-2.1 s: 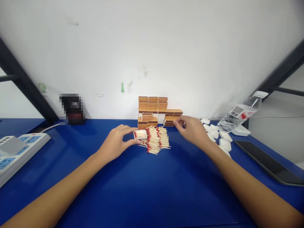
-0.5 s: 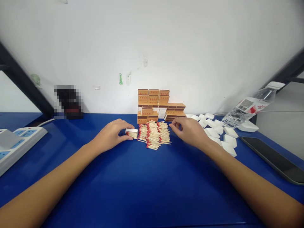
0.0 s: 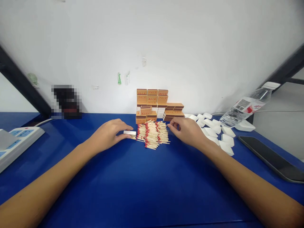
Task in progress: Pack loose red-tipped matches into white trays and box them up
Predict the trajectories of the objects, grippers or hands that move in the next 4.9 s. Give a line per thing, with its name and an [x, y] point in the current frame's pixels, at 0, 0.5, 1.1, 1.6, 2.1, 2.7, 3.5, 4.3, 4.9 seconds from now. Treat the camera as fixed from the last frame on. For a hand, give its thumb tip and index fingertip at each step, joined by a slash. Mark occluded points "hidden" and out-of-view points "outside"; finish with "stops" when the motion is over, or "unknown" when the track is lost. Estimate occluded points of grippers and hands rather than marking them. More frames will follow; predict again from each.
white matchbox tray: [130, 133] [130, 136] [136, 130] [155, 134] hidden hidden hidden hidden hidden
white matchbox tray: hidden hidden hidden hidden hidden hidden [206, 124] [152, 160] [151, 160]
left hand: [132, 136]/[134, 131] [131, 142]/[132, 132] [136, 129]/[139, 126] [141, 132]/[139, 132] [130, 127]/[128, 124] [133, 142]/[132, 132] [133, 133]/[132, 127] [151, 174]/[149, 153] [150, 170]/[147, 158]
right hand: [170, 125]/[173, 129] [170, 125]/[172, 129] [159, 131]/[156, 123] [159, 128]/[161, 135] unknown

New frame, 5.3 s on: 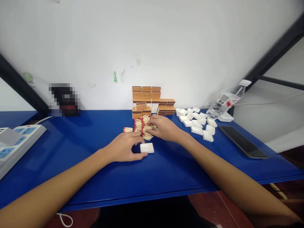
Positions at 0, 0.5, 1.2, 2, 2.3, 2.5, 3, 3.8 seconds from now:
white matchbox tray: [147, 148] [147, 146] [147, 143] stops
small pinch of red-tipped matches: hidden hidden [149, 126] [157, 119] [148, 135] [147, 140] [146, 143] [146, 143]
left hand: [146, 154]/[144, 146] [146, 152]/[147, 142] [146, 149]/[148, 139] [146, 146]/[147, 138] [146, 147]/[147, 139] [146, 147]/[146, 139] [145, 148]/[142, 141] [146, 147]/[144, 141]
right hand: [146, 130]/[148, 128] [147, 129]/[150, 128] [148, 127]/[149, 127] [156, 121]/[157, 123] [150, 135]/[151, 137] [149, 141]/[149, 142] [152, 141]/[151, 142] [151, 141]/[150, 143]

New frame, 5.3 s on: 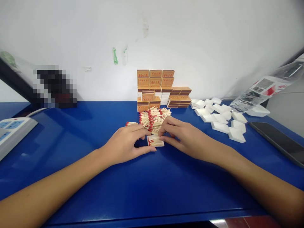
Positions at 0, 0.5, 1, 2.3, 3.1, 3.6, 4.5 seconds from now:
white matchbox tray: [155, 141] [155, 141] [155, 141] [154, 141] [155, 141] [154, 142] [159, 151]
small pinch of red-tipped matches: [155, 142] [155, 142] [155, 142] [154, 142] [155, 142] [154, 144] [159, 154]
left hand: [155, 150]/[151, 138] [156, 150]/[151, 137] [155, 150]/[151, 137] [156, 150]/[151, 136] [156, 150]/[151, 137] [155, 150]/[152, 138] [156, 161]/[153, 148]
right hand: [161, 138]/[161, 139] [163, 138]/[164, 140] [161, 140]/[163, 141] [159, 144]/[158, 147] [160, 141]/[159, 145] [160, 143]/[156, 146] [157, 133]/[161, 130]

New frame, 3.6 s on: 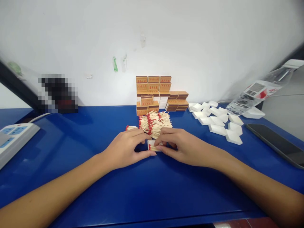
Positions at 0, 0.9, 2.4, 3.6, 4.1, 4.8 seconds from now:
white matchbox tray: [154, 146] [159, 154] [158, 153] [154, 145] [155, 146] [157, 151]
small pinch of red-tipped matches: [154, 147] [158, 157] [158, 154] hidden hidden hidden
left hand: [155, 154]/[151, 141] [156, 164]/[153, 152] [155, 158]/[155, 143] [152, 150]/[148, 142] [152, 150]/[149, 142] [154, 157]/[151, 148]
right hand: [159, 146]/[156, 149] [157, 137]/[160, 134] [162, 131]/[164, 132] [160, 145]/[159, 146] [159, 144]/[159, 146] [158, 148]/[162, 149]

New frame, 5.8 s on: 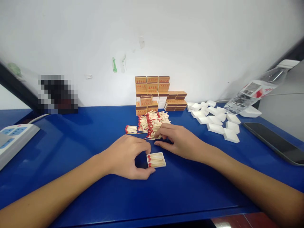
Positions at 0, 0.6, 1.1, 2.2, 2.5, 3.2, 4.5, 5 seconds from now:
white matchbox tray: [156, 160] [156, 161] [157, 162] [154, 154] [154, 154] [153, 149] stops
left hand: [151, 168]/[147, 159] [152, 169]/[146, 161] [153, 169]/[148, 162] [150, 160]/[145, 152] [150, 161]/[145, 153] [149, 155]/[144, 148] stops
right hand: [157, 142]/[157, 141] [157, 140]/[160, 142] [152, 142]/[154, 143] [157, 139]/[160, 139] [158, 140]/[160, 141] [157, 147]/[161, 149] [154, 148]/[157, 149] [156, 147]/[158, 149]

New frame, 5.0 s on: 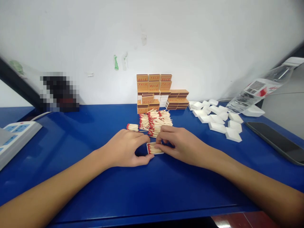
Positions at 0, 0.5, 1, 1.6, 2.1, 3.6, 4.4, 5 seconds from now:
right hand: [157, 145]/[159, 147] [159, 139]/[160, 141] [158, 139]/[162, 140] [161, 139]/[165, 140] [161, 141]/[165, 142] [160, 138]/[165, 145] [158, 142]/[163, 148] [160, 139]/[164, 145]

